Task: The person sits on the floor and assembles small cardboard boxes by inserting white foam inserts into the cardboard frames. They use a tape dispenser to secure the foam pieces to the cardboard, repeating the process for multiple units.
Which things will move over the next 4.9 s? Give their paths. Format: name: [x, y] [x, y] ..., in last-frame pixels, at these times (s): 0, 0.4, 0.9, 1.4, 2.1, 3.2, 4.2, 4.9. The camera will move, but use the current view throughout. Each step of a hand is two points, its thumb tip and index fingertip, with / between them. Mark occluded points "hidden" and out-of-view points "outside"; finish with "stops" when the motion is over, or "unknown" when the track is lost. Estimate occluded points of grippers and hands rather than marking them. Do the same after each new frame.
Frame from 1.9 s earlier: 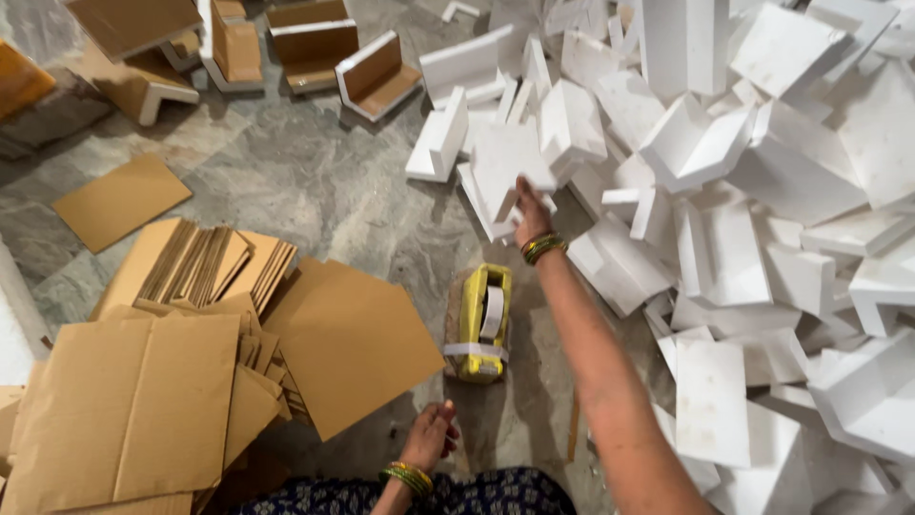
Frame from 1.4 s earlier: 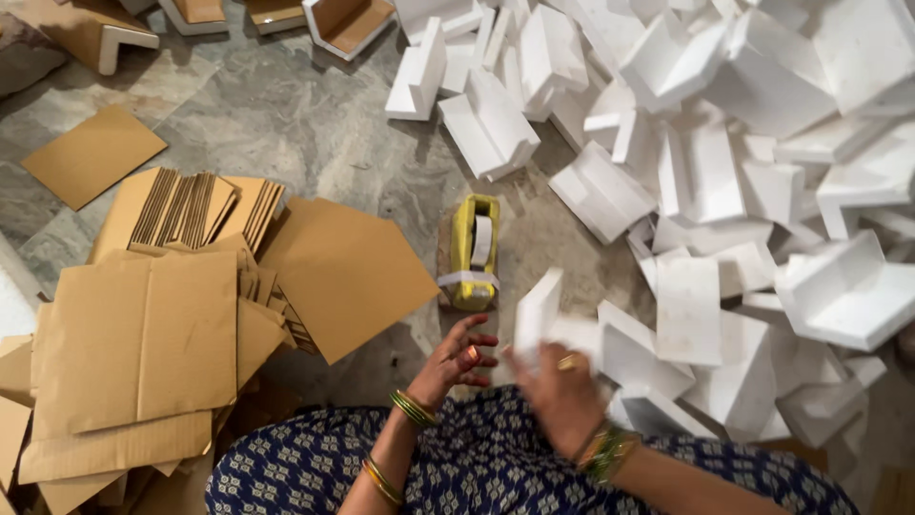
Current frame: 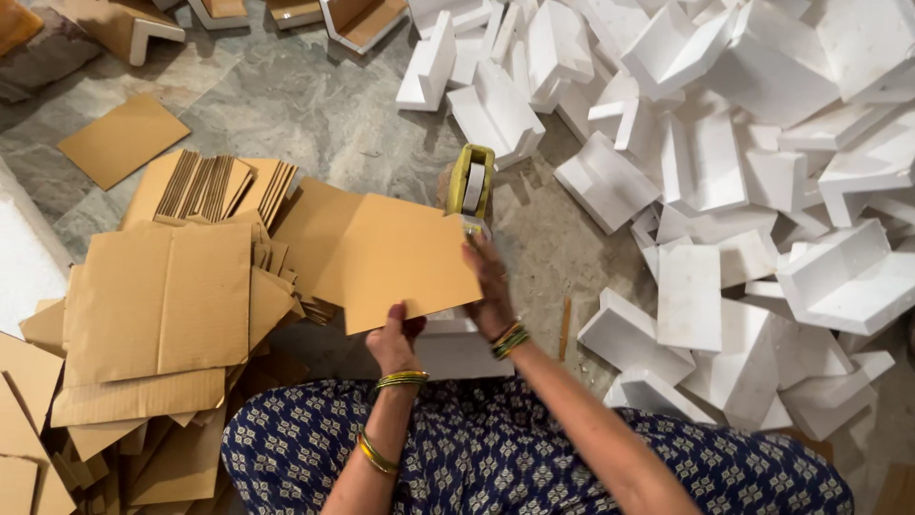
white L-shaped foam piece: [460, 351] [460, 351] [460, 351] [475, 319] [490, 288] [476, 312] [689, 272] [577, 331]
brown cardboard sheet: [412, 260] [477, 225] [468, 340] [459, 340] [455, 332] [446, 330] [686, 284] [533, 341]
brown cardboard sheet: hidden [379, 266] [274, 264] [280, 268] [280, 268] [280, 268] [500, 299] [459, 321]
large creased cardboard sheet: [162, 300] [162, 300] [162, 300] [162, 300] [162, 300] [163, 306] [136, 345] [136, 345]
left hand: [395, 302]/[400, 305] [363, 301]/[362, 295] [344, 301]/[348, 294] [431, 359]/[404, 321] [420, 318]/[419, 306] [256, 372]/[183, 304] [466, 344]/[470, 338] [423, 320]/[409, 297]
right hand: [457, 281]/[465, 252] [520, 255]/[519, 256] [517, 337]/[512, 330] [500, 335]/[513, 333] [493, 306]/[505, 280] [481, 309]/[473, 299] [678, 280]/[666, 273] [558, 320]/[557, 301]

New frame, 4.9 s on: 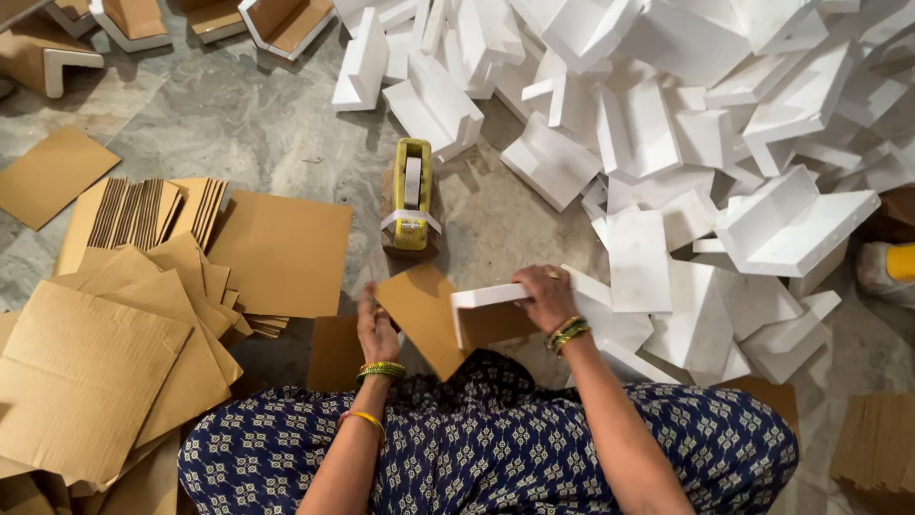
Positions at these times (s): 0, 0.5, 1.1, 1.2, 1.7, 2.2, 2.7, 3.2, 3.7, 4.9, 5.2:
white L-shaped foam piece: [493, 298] [472, 294] [447, 299] [440, 301] [430, 304] [434, 290] [435, 283] [418, 297] [427, 305] [427, 316] [408, 322]
brown cardboard sheet: [497, 323] [480, 325] [433, 345] [428, 342] [433, 336] [428, 321] [434, 311] [417, 326] [439, 336] [442, 344] [428, 350]
brown cardboard sheet: [422, 312] [427, 285] [456, 273] [461, 271] hidden hidden hidden hidden hidden hidden hidden
brown cardboard sheet: [283, 253] [283, 253] [283, 253] [283, 253] [283, 253] [312, 222] [335, 205] stops
yellow tape dispenser: [410, 196] [410, 196] [410, 196] [410, 196] [410, 196] [410, 196] [418, 189] [426, 226] [419, 233] stops
left hand: [386, 314]/[370, 294] [399, 274]/[400, 265] [427, 286]/[429, 280] [428, 284]/[429, 286] [386, 297]/[394, 292] [422, 229]/[385, 197] [435, 157]/[423, 127] [425, 206]/[386, 175] [416, 311]/[423, 294] [421, 324]/[437, 302] [405, 326]/[414, 312]
right hand: [518, 299]/[514, 281] [501, 282]/[477, 279] [448, 304]/[435, 294] [442, 304]/[433, 287] [468, 285]/[452, 278] [460, 295]/[461, 279] [458, 295]/[458, 273] [451, 301]/[446, 282] [458, 314]/[456, 286] [473, 263]/[454, 272] [442, 285]/[446, 287]

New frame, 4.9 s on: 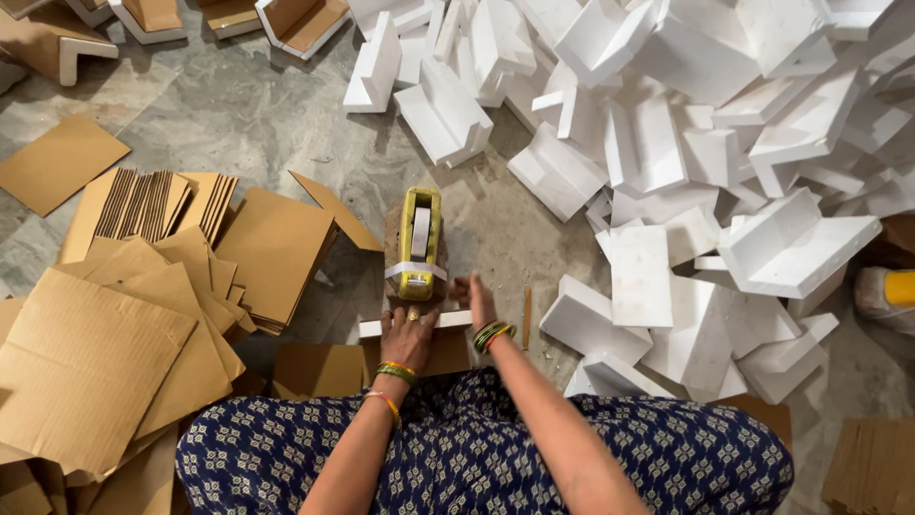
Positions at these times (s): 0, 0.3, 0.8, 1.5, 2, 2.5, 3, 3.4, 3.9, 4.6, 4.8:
white L-shaped foam piece: [426, 323] [407, 328] [400, 328] [397, 323] [400, 326] [399, 324] [399, 322] [397, 323] [394, 329] stops
brown cardboard sheet: [440, 352] [427, 357] [424, 356] [420, 353] [419, 360] [417, 357] [421, 356] [420, 357] [414, 363] [420, 364] [421, 365]
left hand: [420, 331]/[436, 309] [404, 333]/[413, 319] [408, 330]/[416, 316] [401, 328]/[412, 314] [404, 329]/[414, 311] [412, 332]/[415, 313] [404, 333]/[412, 310] [410, 331]/[411, 314] [423, 345]/[410, 314] stops
right hand: [474, 272]/[453, 280] [441, 293]/[445, 294] [419, 285]/[436, 259] [429, 289]/[432, 285] [436, 346]/[446, 334] [436, 358]/[438, 353] [446, 345]/[447, 338] [438, 364]/[442, 359] [436, 355]/[440, 344] [426, 289]/[423, 291] [424, 289]/[425, 286]

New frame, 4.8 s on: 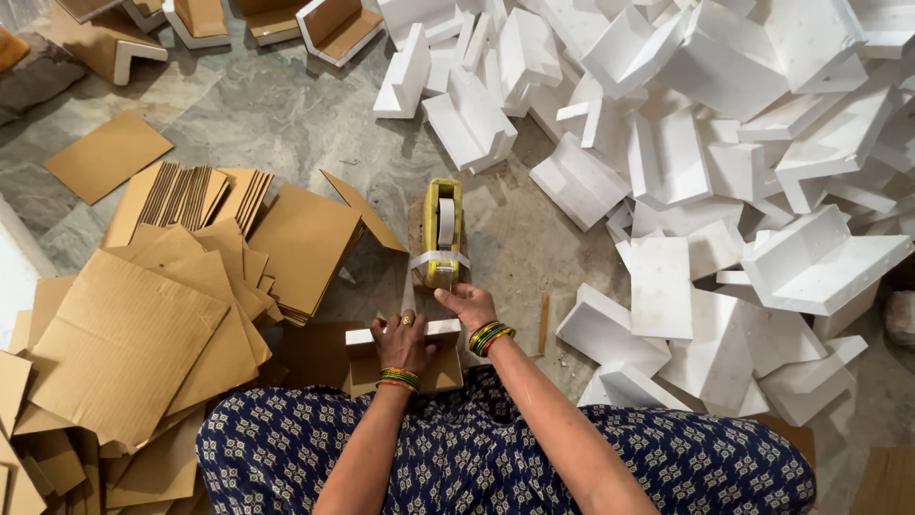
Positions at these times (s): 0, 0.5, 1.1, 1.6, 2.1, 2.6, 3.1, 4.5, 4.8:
white L-shaped foam piece: [406, 332] [409, 334] [407, 337] [426, 331] [463, 309] [467, 315] [457, 321] [472, 324] [462, 328]
brown cardboard sheet: [436, 366] [436, 366] [435, 371] [440, 370] [457, 342] [466, 349] [460, 354] stops
left hand: [434, 350]/[423, 318] [437, 349]/[426, 313] [436, 356]/[423, 323] [417, 342]/[423, 309] [417, 318]/[412, 297] [420, 326]/[415, 306] [423, 328]/[422, 310] [428, 342]/[427, 321] [431, 343]/[426, 324]
right hand: [442, 291]/[443, 287] [441, 302]/[444, 300] [457, 325]/[447, 326] [460, 347]/[459, 326] [499, 330]/[502, 310] [522, 325]/[512, 309] [443, 262]/[449, 257] [448, 314]/[456, 306] [439, 295]/[441, 294]

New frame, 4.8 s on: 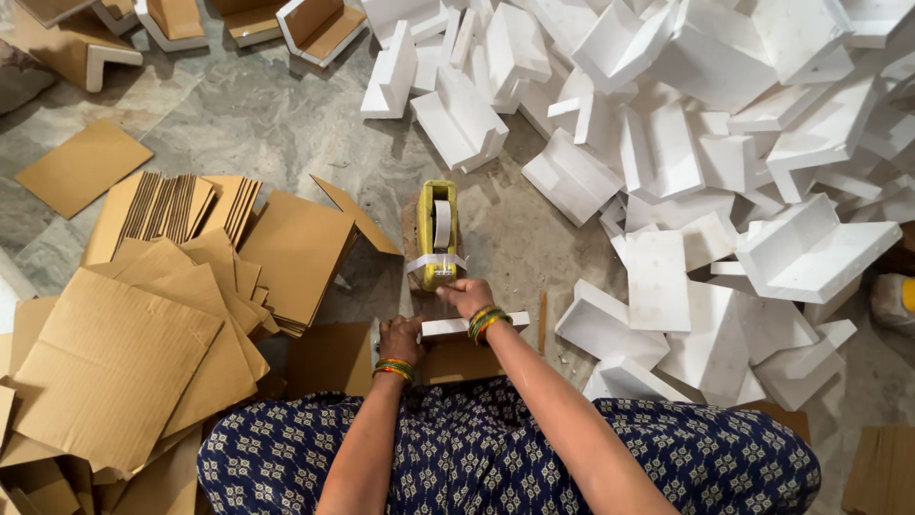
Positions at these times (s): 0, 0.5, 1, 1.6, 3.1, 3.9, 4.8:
white L-shaped foam piece: [465, 326] [470, 325] [469, 325] [482, 285] [425, 317] [423, 322] [440, 330]
brown cardboard sheet: [460, 359] [465, 356] [466, 355] [495, 305] [436, 354] [449, 353] [459, 359]
left hand: [434, 343]/[428, 324] [430, 333]/[419, 307] [443, 343]/[433, 318] [473, 329]/[418, 278] [453, 327]/[443, 305] [453, 337]/[446, 303] [453, 339]/[443, 301]
right hand: [440, 295]/[443, 293] [440, 320]/[450, 301] [438, 299]/[447, 306] [508, 290]/[519, 273] [460, 338]/[465, 334] [447, 296]/[456, 298] [480, 330]/[470, 309]

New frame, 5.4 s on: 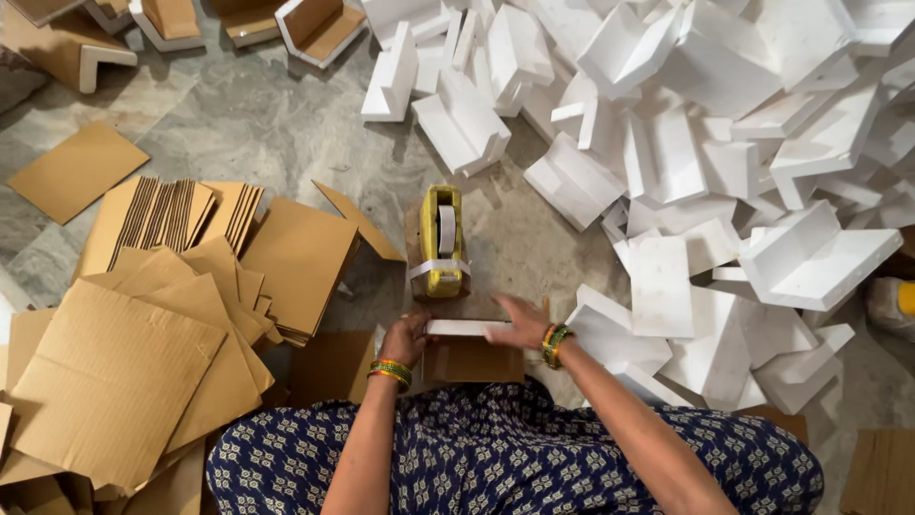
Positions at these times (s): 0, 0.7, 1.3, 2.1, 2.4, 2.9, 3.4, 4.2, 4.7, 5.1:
white L-shaped foam piece: [469, 329] [482, 337] [482, 338] [476, 337] [477, 341] [480, 326] [436, 269] hidden hidden hidden
brown cardboard sheet: [472, 360] [489, 365] [496, 368] [469, 367] [470, 370] [476, 358] [460, 234] hidden hidden hidden
white L-shaped foam piece: [618, 333] [618, 333] [618, 333] [618, 333] [618, 333] [618, 333] [618, 333] [600, 331] [606, 365] [608, 375]
left hand: [430, 334]/[429, 311] [429, 345]/[432, 324] [434, 351]/[437, 327] [433, 354]/[432, 331] [450, 358]/[441, 326] [456, 352]/[437, 331] [421, 401]/[393, 378] [427, 383]/[407, 365] [424, 384]/[404, 368] [426, 381]/[409, 362]
right hand: [487, 326]/[495, 300] [446, 378]/[444, 370] [446, 372]/[457, 364] [440, 327]/[448, 309] [443, 327]/[450, 313] [492, 339]/[486, 322] [481, 245]/[481, 230] [617, 340]/[612, 305] [574, 376]/[573, 330] [583, 382]/[583, 348]

